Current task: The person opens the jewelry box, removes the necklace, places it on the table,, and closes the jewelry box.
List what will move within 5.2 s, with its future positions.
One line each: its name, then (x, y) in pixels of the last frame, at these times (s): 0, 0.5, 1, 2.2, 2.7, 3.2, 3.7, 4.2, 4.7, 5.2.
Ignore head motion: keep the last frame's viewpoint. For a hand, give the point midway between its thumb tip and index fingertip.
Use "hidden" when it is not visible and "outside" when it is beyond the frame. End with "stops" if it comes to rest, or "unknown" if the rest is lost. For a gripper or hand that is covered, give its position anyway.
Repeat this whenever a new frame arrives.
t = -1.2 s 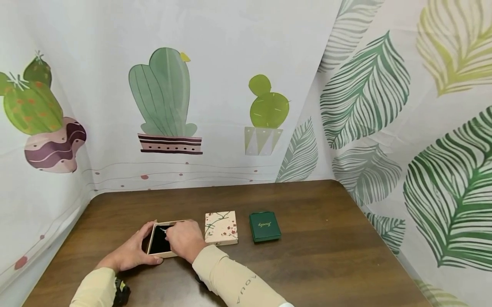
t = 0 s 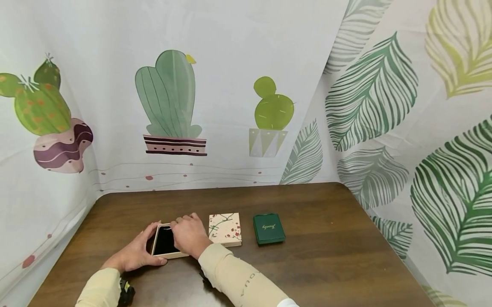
right hand: (176, 232) (177, 228) (175, 224) (173, 222) stops

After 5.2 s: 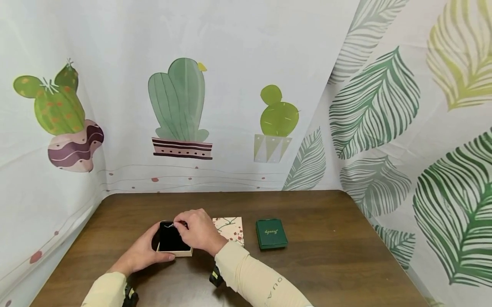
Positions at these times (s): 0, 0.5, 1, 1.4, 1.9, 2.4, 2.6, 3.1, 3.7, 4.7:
thin pendant necklace: (172, 224) (172, 227) (172, 229) (172, 229) (172, 227) (172, 224) (173, 224) (175, 223) (182, 215) (191, 205)
black velvet insert: (174, 237) (174, 238) (173, 236) (173, 234) (173, 232) (173, 228) (173, 227) (174, 226) (179, 230) (185, 239)
left hand: (173, 239) (167, 232) (167, 232) (165, 231) (164, 227) (163, 223) (164, 221) (165, 220) (171, 224) (178, 233)
right hand: (175, 224) (175, 227) (175, 229) (176, 228) (177, 226) (178, 225) (178, 225) (179, 224) (185, 214) (192, 196)

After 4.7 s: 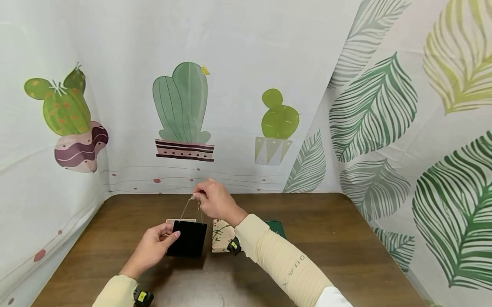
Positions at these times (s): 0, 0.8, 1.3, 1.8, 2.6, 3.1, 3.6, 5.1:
thin pendant necklace: (193, 205) (198, 203) (206, 204) (208, 197) (205, 198) (205, 200) (204, 179) (196, 244)
black velvet insert: (187, 239) (188, 248) (189, 255) (187, 260) (178, 255) (174, 255) (166, 259) (170, 260)
left hand: (180, 233) (183, 241) (183, 246) (181, 254) (170, 249) (167, 249) (160, 251) (161, 253)
right hand: (194, 196) (200, 188) (203, 182) (206, 176) (207, 178) (206, 178) (206, 168) (204, 279)

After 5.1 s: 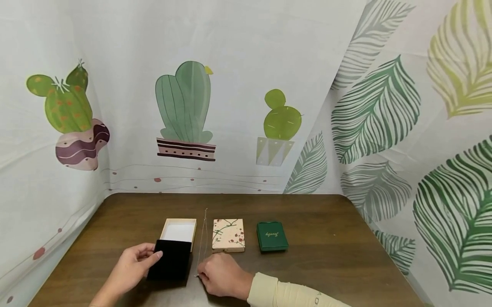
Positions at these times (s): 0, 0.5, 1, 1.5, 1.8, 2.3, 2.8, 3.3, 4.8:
thin pendant necklace: (203, 245) (202, 261) stops
black velvet insert: (170, 260) (173, 260) (180, 260) (184, 256) (186, 256) (193, 252) (197, 249) (201, 247) (190, 232)
left hand: (161, 253) (166, 253) (173, 252) (178, 249) (179, 248) (172, 241) stops
right hand: (204, 280) (204, 286) (192, 256) (191, 260) (192, 258) (197, 254) (201, 252) (206, 249) (193, 237)

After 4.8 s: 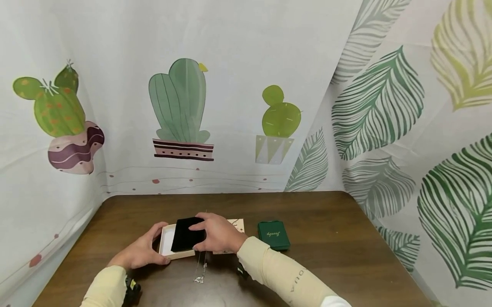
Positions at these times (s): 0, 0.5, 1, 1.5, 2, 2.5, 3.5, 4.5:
black velvet insert: (189, 235) (182, 236) (176, 238) stops
right hand: (193, 239) (185, 242) (180, 245) (179, 246) (179, 247) (178, 246) (177, 245) (182, 243)

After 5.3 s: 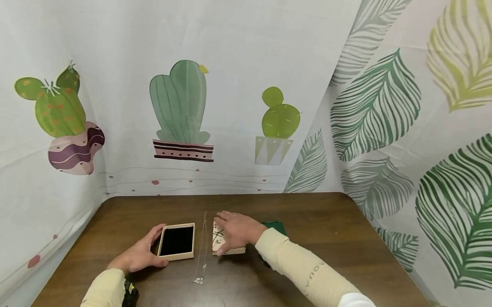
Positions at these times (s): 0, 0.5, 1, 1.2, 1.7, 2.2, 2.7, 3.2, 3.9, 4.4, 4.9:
cream jewelry box base: (177, 242) (177, 242) (177, 242) (178, 241) (177, 242) (178, 242) (177, 242) (176, 245) (177, 252) (177, 256) (177, 256)
floral cream box lid: (226, 238) (228, 237) (232, 236) (233, 234) (230, 231) (220, 228) (208, 227) (195, 228) (184, 232) (179, 237) (176, 237)
right hand: (216, 236) (237, 237) (240, 238) (243, 236) (239, 234) (231, 232) (219, 230) (208, 233) (194, 236) (188, 240) (185, 241)

